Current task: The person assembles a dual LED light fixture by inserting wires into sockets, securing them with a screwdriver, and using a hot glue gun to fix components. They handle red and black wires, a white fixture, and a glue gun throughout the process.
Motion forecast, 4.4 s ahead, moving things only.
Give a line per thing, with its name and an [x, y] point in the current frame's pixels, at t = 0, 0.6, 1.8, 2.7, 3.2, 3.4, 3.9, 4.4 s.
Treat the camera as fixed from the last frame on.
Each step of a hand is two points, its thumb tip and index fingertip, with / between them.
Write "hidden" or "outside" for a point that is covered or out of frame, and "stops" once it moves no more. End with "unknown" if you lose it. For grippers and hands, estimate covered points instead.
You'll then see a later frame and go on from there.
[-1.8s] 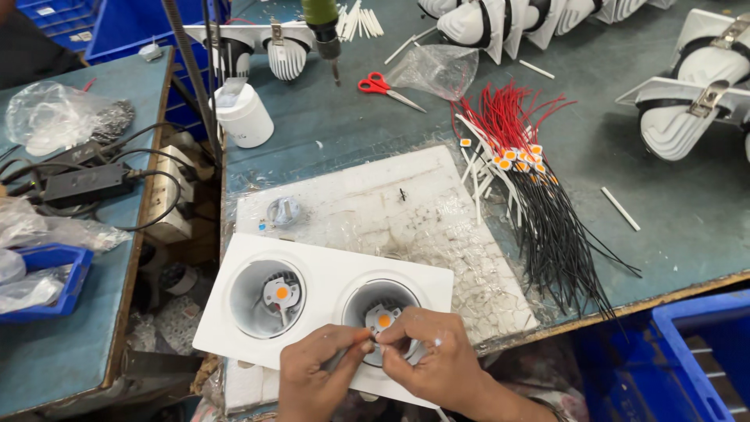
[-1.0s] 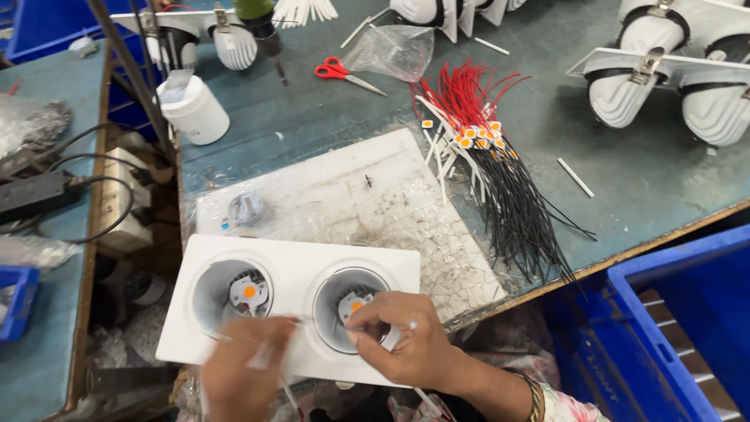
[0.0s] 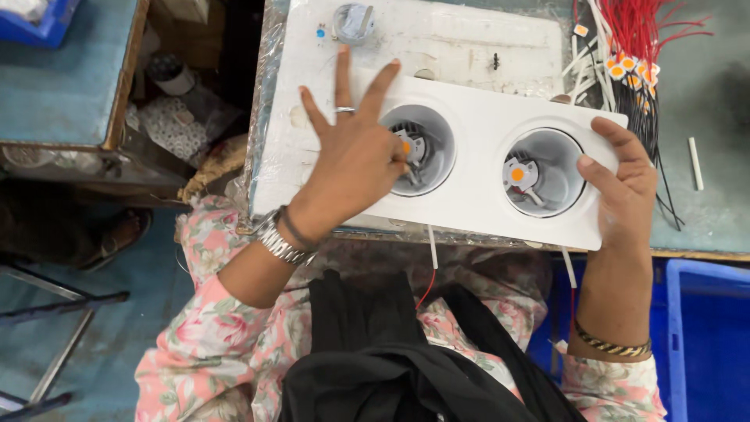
white dual LED light fixture: [478, 162] [483, 171] [494, 158] [478, 184] [481, 185] stops
bunch of LED chips with red and black wires: [637, 73] [637, 73] [637, 73] [670, 103] [677, 96] [678, 97] [716, 96] outside
small black screw: [394, 123] [417, 151] hidden hidden hidden hidden hidden hidden
left hand: [401, 170]/[394, 171] [401, 159]/[395, 161] [412, 166]/[410, 160] [419, 181]/[420, 167] stops
right hand: [581, 164]/[595, 126] [518, 169]/[505, 150] outside [665, 129]/[675, 130] [673, 131]/[695, 106] [678, 128]/[700, 103] [728, 132]/outside outside

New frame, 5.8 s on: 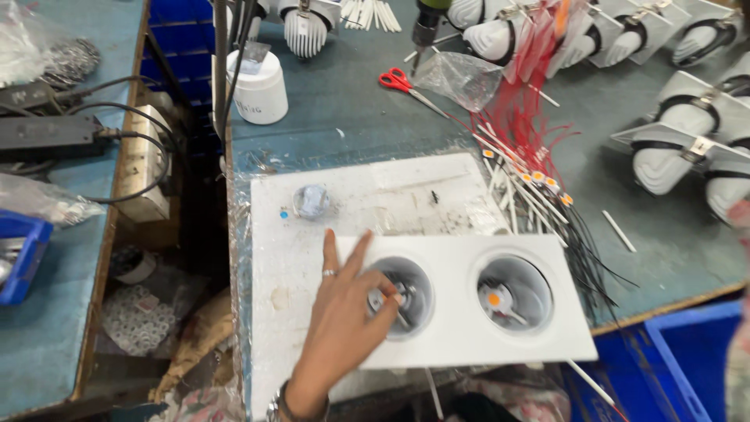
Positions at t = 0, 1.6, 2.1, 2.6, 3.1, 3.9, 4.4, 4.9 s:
white dual LED light fixture: [455, 298] [468, 290] [455, 295] [453, 289] [463, 303] [469, 299] [465, 304] [465, 304]
green electric screwdriver: [430, 12] [430, 12] [312, 63] [512, 189] [511, 184] [501, 193] [510, 212] [513, 207]
bunch of LED chips with red and black wires: [558, 21] hidden [445, 43] hidden hidden hidden hidden hidden
left hand: [394, 304]/[387, 301] [415, 320]/[412, 309] [405, 319]/[407, 305] [385, 311]/[382, 318] [383, 315]/[387, 328] [386, 312]/[390, 324] stops

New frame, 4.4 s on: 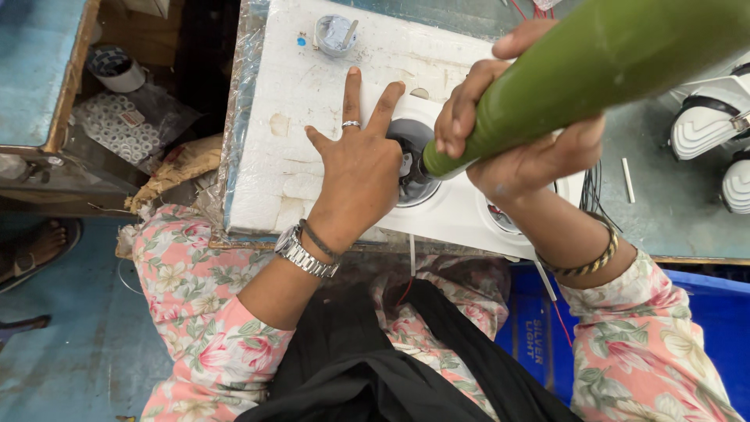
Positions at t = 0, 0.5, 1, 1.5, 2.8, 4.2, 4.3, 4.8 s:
green electric screwdriver: [562, 76] [569, 71] [569, 59] [572, 60] [571, 32] [554, 71] [554, 72] [539, 81]
left hand: [380, 167]/[382, 177] [382, 166]/[382, 177] [381, 164]/[383, 174] [383, 164]/[387, 172] [402, 246]/[376, 199] [374, 215]/[370, 209] [375, 214]/[371, 209] [395, 224]/[378, 201]
right hand: [608, 105]/[505, 52] [610, 110]/[505, 48] [646, 81]/[522, 29] [645, 97]/[529, 35] [694, 49]/[543, 51] [646, 109]/[526, 41] [641, 110]/[518, 44] [566, 131]/[474, 51]

